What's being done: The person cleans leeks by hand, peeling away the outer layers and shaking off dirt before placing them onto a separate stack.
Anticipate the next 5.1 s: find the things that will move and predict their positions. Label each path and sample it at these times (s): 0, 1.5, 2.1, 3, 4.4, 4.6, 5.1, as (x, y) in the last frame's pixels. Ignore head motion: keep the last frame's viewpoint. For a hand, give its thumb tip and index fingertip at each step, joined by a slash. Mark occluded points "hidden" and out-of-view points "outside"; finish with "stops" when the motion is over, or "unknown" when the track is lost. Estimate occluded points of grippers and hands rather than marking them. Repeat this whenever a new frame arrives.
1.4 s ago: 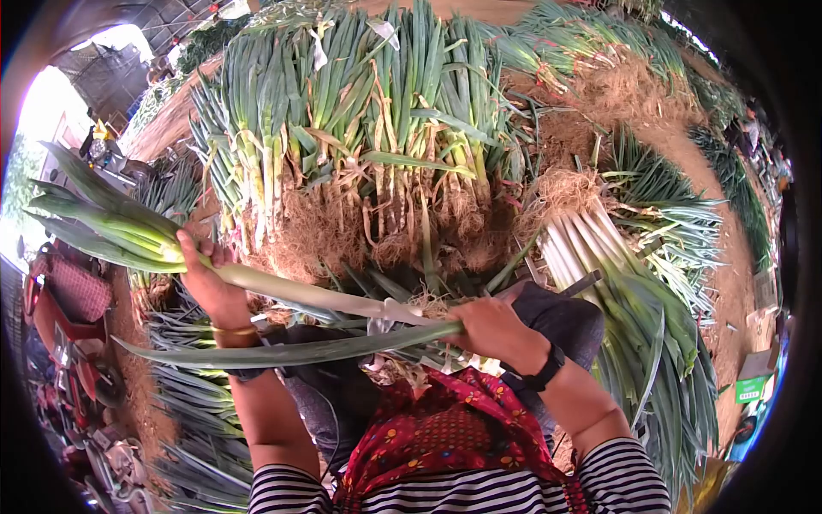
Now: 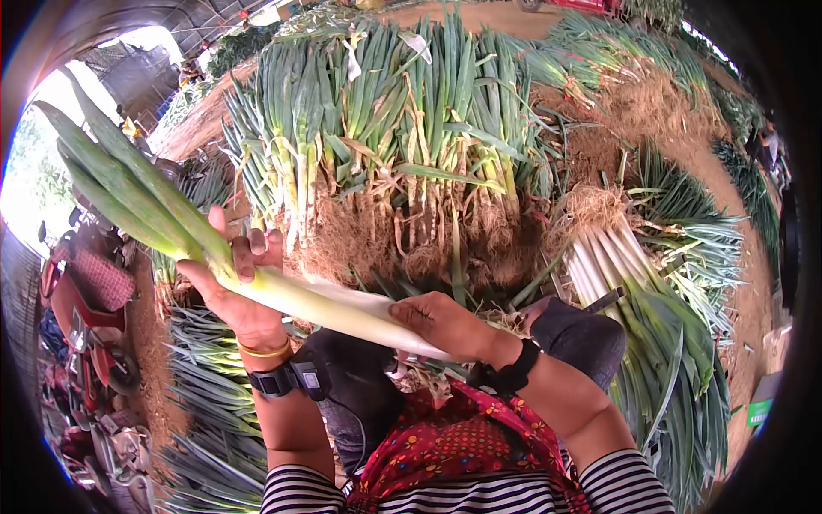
leek with a straight white stalk: (244, 279) (280, 268) (266, 273) (275, 273) (184, 401) (213, 479) outside
white leek sheath strip: (353, 297) (466, 299) (453, 331) (472, 320) hidden hidden hidden
left hand: (175, 268)/(219, 203) (307, 249)/(333, 257) (257, 271)/(284, 268) (249, 248)/(267, 246) (175, 398)/(177, 391) (204, 471)/(203, 468) (334, 510)/outside
right hand: (395, 309)/(387, 319) (488, 277)/(469, 283) (452, 333)/(450, 333) (455, 337)/(448, 333) (480, 326)/(477, 314) (473, 329)/(469, 319) (426, 349)/(423, 336)

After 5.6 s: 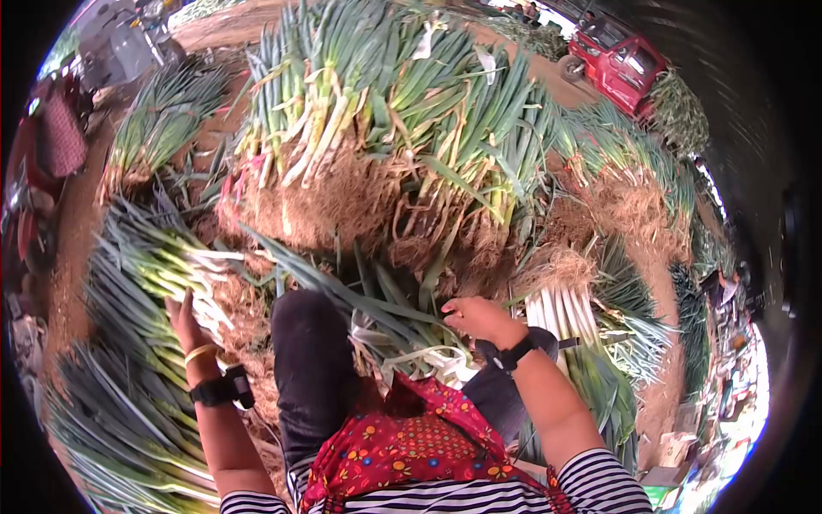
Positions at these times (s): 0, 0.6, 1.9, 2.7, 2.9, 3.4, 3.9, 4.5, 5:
large leek with a curved stalk: hidden (329, 102) (329, 102) (329, 102) (329, 102) (329, 102) (329, 102) (329, 102) (370, 99)
pair of unpeeled leeks: hidden (348, 112) (348, 112) (348, 112) (348, 112) (342, 107) (415, 92) (404, 103) (404, 103)
left hand: (185, 292)/(171, 292) (346, 149)/(327, 153) (315, 136)/(320, 137) (305, 138)/(302, 141) (300, 139)/(299, 142) (281, 142)/(282, 145) (278, 140)/(281, 144) (276, 145)/(278, 146) (266, 142)/(270, 144)
right hand: (449, 322)/(449, 311) (443, 280)/(444, 277) (428, 204)/(436, 197) (392, 164)/(391, 176) (332, 169)/(330, 177) (304, 171)/(304, 180) (443, 152)/(429, 159) (304, 180)/(300, 153) (361, 149)/(375, 144)

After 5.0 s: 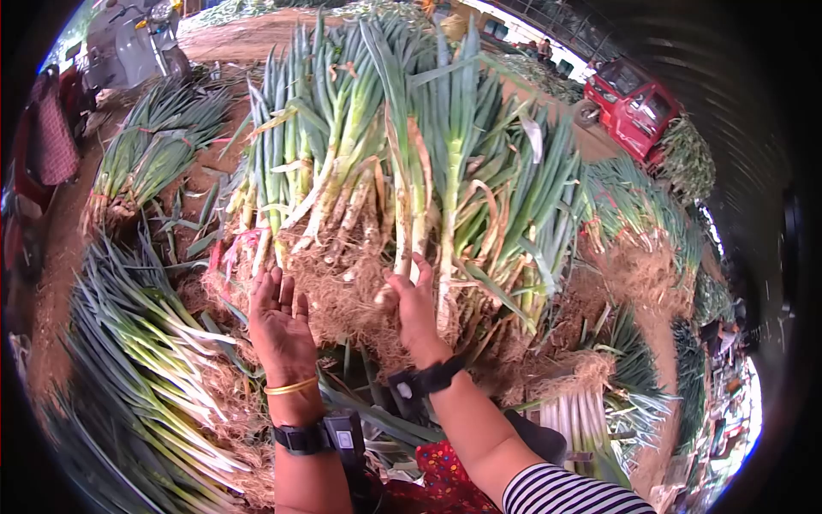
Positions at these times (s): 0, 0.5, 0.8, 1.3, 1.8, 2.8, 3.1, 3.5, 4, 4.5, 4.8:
large leek with a curved stalk: (401, 186) (488, 303) (449, 341) (427, 350) (365, 329) (421, 351) (383, 352) (338, 341) (397, 353) (377, 336) (321, 318)
withered outer leaf: hidden hidden hidden hidden hidden (463, 310) (552, 328) (438, 449) hidden hidden hidden
left hand: (259, 276)/(264, 266) (418, 289)/(421, 278) (451, 328)/(458, 322) (464, 353)/(474, 345) (374, 318)/(394, 303) (443, 358)/(438, 334) (419, 368)/(419, 342) (359, 351)/(359, 333) (444, 364)/(433, 346) (421, 350)/(409, 319) (350, 310)/(350, 298)
right hand: (390, 276)/(407, 261) (519, 447)/(484, 407) (477, 483)/(478, 441) (493, 389)/(486, 382) (471, 476)/(470, 469) (473, 390)/(465, 379) (530, 372)/(513, 386) (465, 459)/(472, 454) (434, 412)/(439, 376) (458, 499)/(461, 491) (462, 513)/(468, 510)

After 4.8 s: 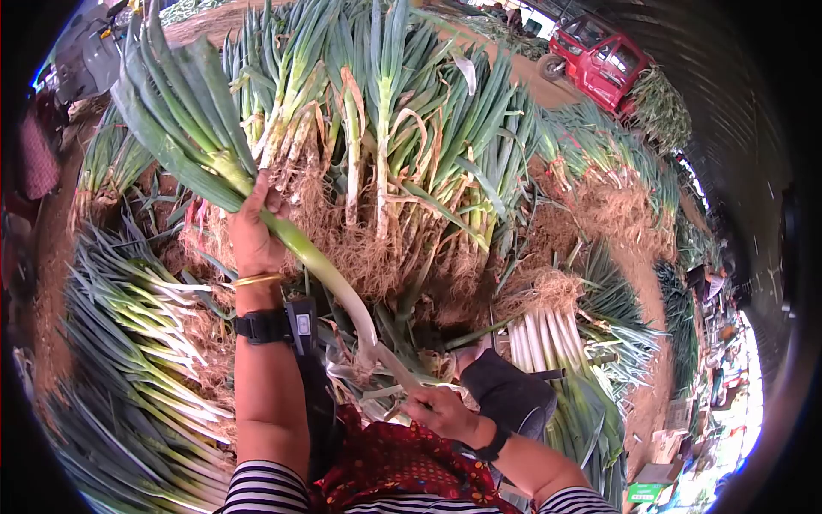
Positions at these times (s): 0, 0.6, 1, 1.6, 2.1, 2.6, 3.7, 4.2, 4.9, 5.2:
large leek with a curved stalk: (257, 209) (231, 215) (258, 207) (272, 213) (290, 218) (288, 220) (235, 221) (254, 212) (286, 233) (274, 222)
thin pale leek skin: (398, 370) (451, 433) hidden hidden hidden hidden hidden hidden hidden hidden
thin pale leek skin: hidden hidden hidden hidden hidden (380, 270) (474, 376) hidden hidden hidden
left hand: (264, 175)/(267, 171) (222, 175)/(213, 180) (236, 188)/(203, 181) (273, 192)/(268, 183) (300, 200)/(283, 190) (295, 200)/(288, 191) (221, 183)/(231, 186) (247, 176)/(255, 183) (293, 195)/(294, 201) (275, 188)/(285, 196)
right hand: (403, 410)/(414, 411) (468, 452)/(481, 449) (382, 341)/(396, 290) (395, 333)/(391, 321) (384, 311)/(385, 289) (400, 288)/(403, 284) (494, 344)/(496, 320) (415, 353)/(420, 351) (411, 387)/(421, 376) (420, 406)/(422, 399)

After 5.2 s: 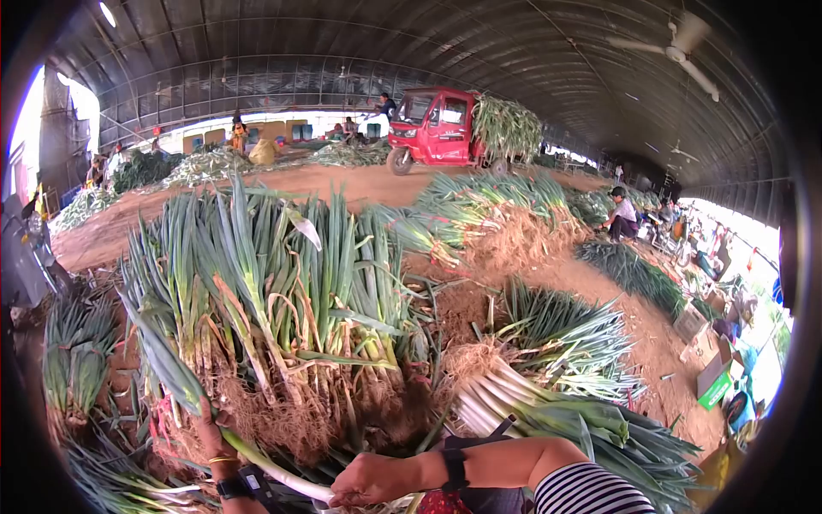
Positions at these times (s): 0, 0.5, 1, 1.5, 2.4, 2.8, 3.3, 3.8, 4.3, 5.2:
large leek with a curved stalk: (209, 421) (182, 425) (247, 418) (247, 407) (204, 422) (231, 425) (238, 434) (243, 427) (248, 421) (213, 426)
green leaf with white sheath: hidden hidden hidden hidden hidden hidden (288, 435) (301, 434) (346, 458) (340, 457)
left hand: (198, 398)/(207, 401) (170, 403)/(177, 403) (224, 406)/(238, 402) (243, 401)/(255, 394) (212, 414)/(174, 397) (216, 405)/(219, 385) (227, 424)/(229, 397) (249, 424)/(270, 404) (248, 419)/(265, 414) (227, 428)/(219, 408)
right hand: (341, 504)/(347, 500) (415, 469)/(422, 459) (253, 428)/(256, 421) (277, 395)/(278, 401) (339, 407)/(341, 396) (278, 433)/(279, 427) (297, 433)/(309, 441) (313, 448)/(311, 454) (330, 440)/(337, 454) (329, 457)/(326, 470)

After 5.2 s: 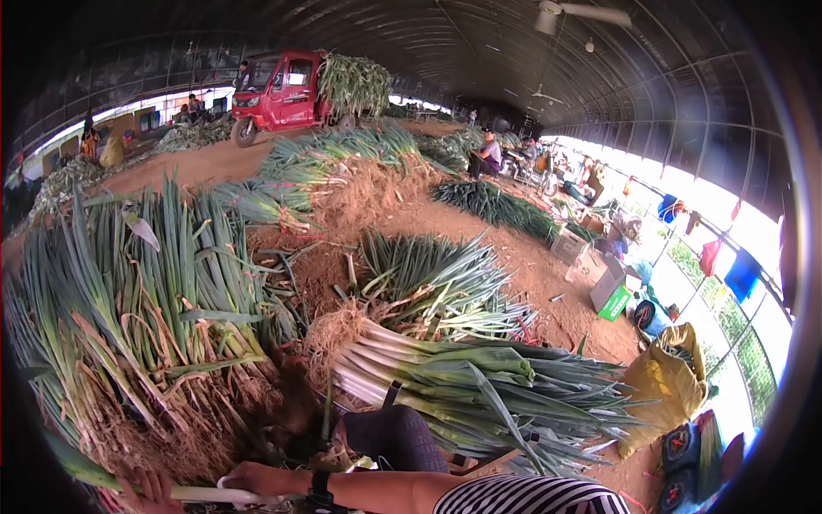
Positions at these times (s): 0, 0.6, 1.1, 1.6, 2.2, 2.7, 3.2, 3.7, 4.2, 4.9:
large leek with a curved stalk: (128, 486) (135, 499) (135, 500) (119, 498) (118, 507) (119, 507) (135, 512) (199, 389) (478, 291) (486, 316)
green leaf with white sheath: (231, 486) hidden hidden hidden hidden hidden (296, 476) (338, 469) hidden hidden
left hand: (138, 483)/(123, 464) (110, 499)/(127, 500) (119, 506)/(143, 513) (110, 489)/(107, 468) (110, 490)/(100, 475) (112, 482)/(96, 473) unknown
right hand: (223, 488)/(231, 501) (259, 511)/outside outside/(285, 510) (226, 479)/(210, 448) (233, 478)/(224, 466) (232, 470)/(228, 474) (283, 501)/(283, 496) (437, 443)/(429, 431) (532, 312)/(526, 281) (553, 337)/(534, 314)

